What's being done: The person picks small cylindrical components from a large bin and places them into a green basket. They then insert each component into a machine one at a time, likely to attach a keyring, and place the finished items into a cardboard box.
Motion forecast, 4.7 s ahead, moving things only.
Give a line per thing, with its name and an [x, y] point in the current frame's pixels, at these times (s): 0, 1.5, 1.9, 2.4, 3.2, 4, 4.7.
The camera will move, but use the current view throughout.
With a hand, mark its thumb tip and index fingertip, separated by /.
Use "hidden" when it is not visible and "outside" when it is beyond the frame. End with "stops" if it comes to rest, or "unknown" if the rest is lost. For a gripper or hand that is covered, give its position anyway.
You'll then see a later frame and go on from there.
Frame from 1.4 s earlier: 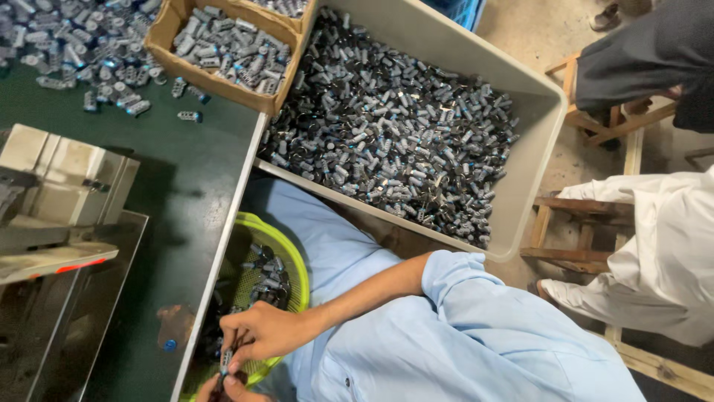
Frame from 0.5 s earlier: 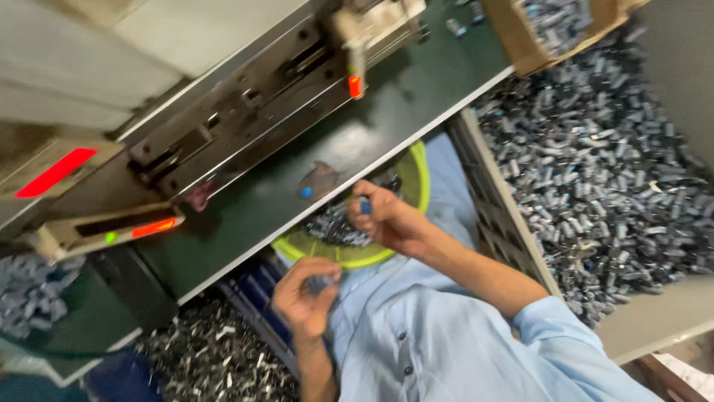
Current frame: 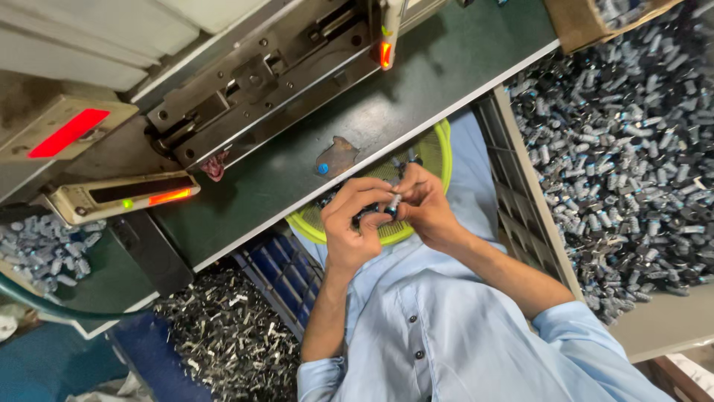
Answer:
grey cylindrical lock with blue cap: [394, 204] [322, 250] [331, 223] [328, 136] [232, 85] [231, 89] hidden
grey cylindrical lock with blue cap: hidden hidden hidden hidden hidden [356, 220] [372, 197]
left hand: [382, 209]/[388, 194] [339, 245]/[334, 252] [337, 245]/[330, 224] [368, 213]/[356, 200] [407, 203]/[396, 194] [342, 222]/[346, 217] [359, 233]/[355, 229]
right hand: [394, 208]/[401, 191] [349, 252]/[339, 242] [345, 232]/[346, 211] [337, 144]/[328, 127] [284, 95]/[249, 75] [374, 221]/[358, 212] [372, 201]/[384, 190]

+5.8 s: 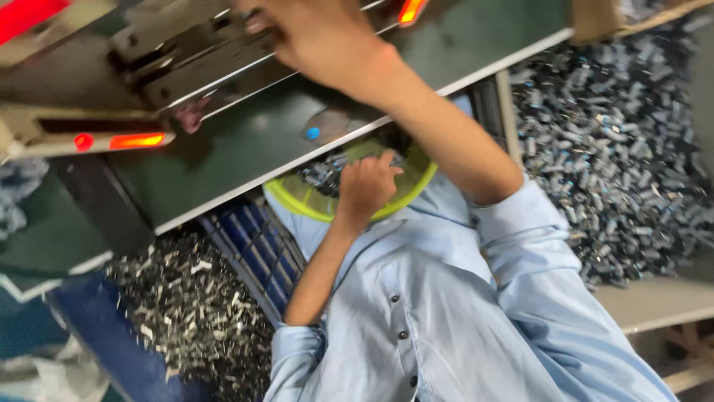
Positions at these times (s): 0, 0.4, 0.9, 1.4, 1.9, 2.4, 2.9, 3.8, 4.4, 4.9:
grey cylindrical lock with blue cap: hidden hidden hidden hidden [348, 162] [336, 161] [313, 142] [264, 77] [221, 20] [221, 20]
left hand: [394, 169]/[387, 163] [371, 171]/[366, 168] [367, 175]/[371, 169] [348, 143]/[344, 140] [336, 142]/[330, 141] [326, 153]/[320, 152] [304, 171]/[294, 164] [349, 189]/[344, 183] [339, 182]/[333, 176] [319, 168]/[318, 167]

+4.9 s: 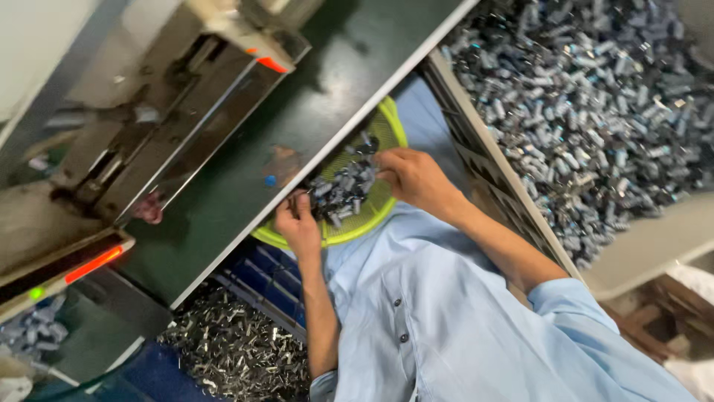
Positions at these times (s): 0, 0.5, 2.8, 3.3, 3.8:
right hand: [384, 178]/[377, 163] [363, 184]/[348, 162] [597, 240]/[614, 244] [600, 241]/[608, 251] [619, 227]/[633, 231]

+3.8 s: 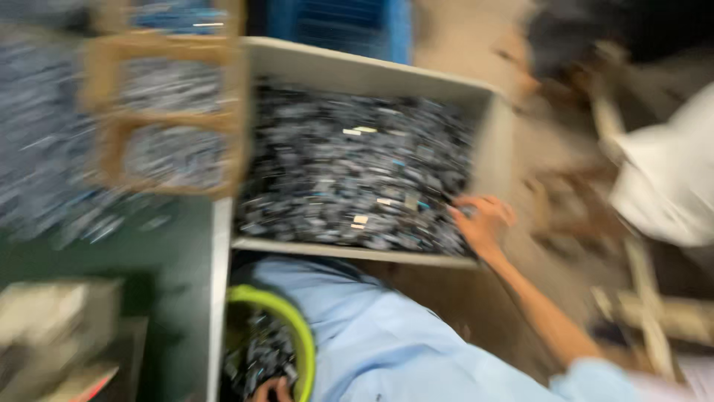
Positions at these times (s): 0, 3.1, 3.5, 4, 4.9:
left hand: [277, 377]/[268, 382] [267, 384]/[254, 387] outside [280, 381]/[262, 371] [402, 190]/[395, 157]
right hand: [446, 209]/[455, 203] [273, 371]/[244, 362] [287, 369]/[256, 366] [297, 365]/[274, 356] [416, 133]/[463, 89]

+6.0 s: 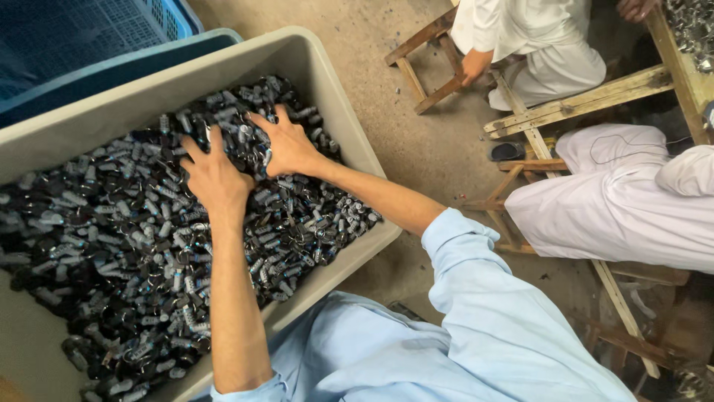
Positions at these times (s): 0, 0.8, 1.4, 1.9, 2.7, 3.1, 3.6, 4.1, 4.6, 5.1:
handful of grey and black locks: [245, 147] [245, 165] [254, 204] outside hidden hidden hidden hidden hidden hidden
handful of grey and black locks: hidden hidden hidden hidden hidden hidden [253, 207] [258, 208] [269, 213] [273, 202]
left hand: [246, 176]/[211, 108] [248, 189]/[219, 137] [261, 223]/[207, 196] outside outside [251, 300]/[232, 284] [264, 242]/[219, 194] [257, 233]/[229, 197] [275, 243]/[244, 207] [285, 230]/[246, 205]
right hand: [262, 174]/[234, 99] [251, 181]/[242, 143] [267, 226]/[262, 186] outside outside [354, 357]/[309, 340] [287, 240]/[233, 177] [285, 241]/[237, 187] [284, 241]/[254, 196] [278, 227]/[257, 191]

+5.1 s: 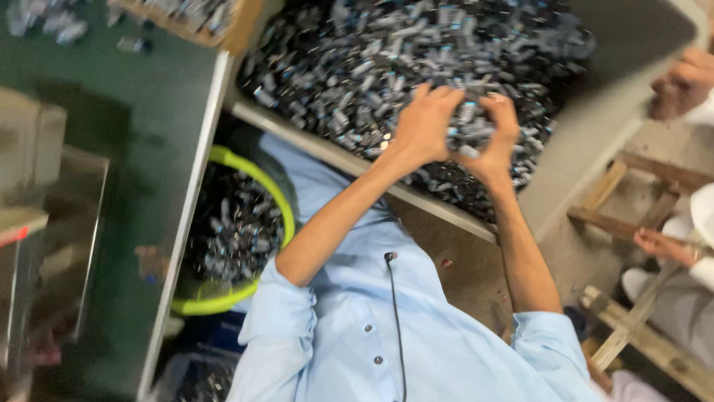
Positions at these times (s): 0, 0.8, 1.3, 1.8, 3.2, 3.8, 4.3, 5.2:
green plastic basket: [232, 232] [232, 232] [240, 230] [247, 228] [229, 230] stops
handful of grey and black locks: [471, 125] [256, 257] [236, 238] hidden hidden hidden hidden hidden
handful of grey and black locks: hidden hidden hidden hidden [384, 77] [391, 85] [388, 87] [450, 70]
left hand: [447, 152]/[458, 102] [269, 255]/[226, 253] [242, 240]/[199, 241] [279, 264]/[270, 246] [373, 118]/[384, 35] [371, 118]/[382, 35] [369, 120]/[387, 49] [430, 91]/[445, 28]
right hand: [449, 144]/[477, 104] [273, 243]/[243, 237] [269, 230]/[233, 185] [290, 200]/[299, 191] [370, 134]/[391, 41] [377, 129]/[395, 55] [372, 131]/[391, 60] [397, 109]/[471, 38]

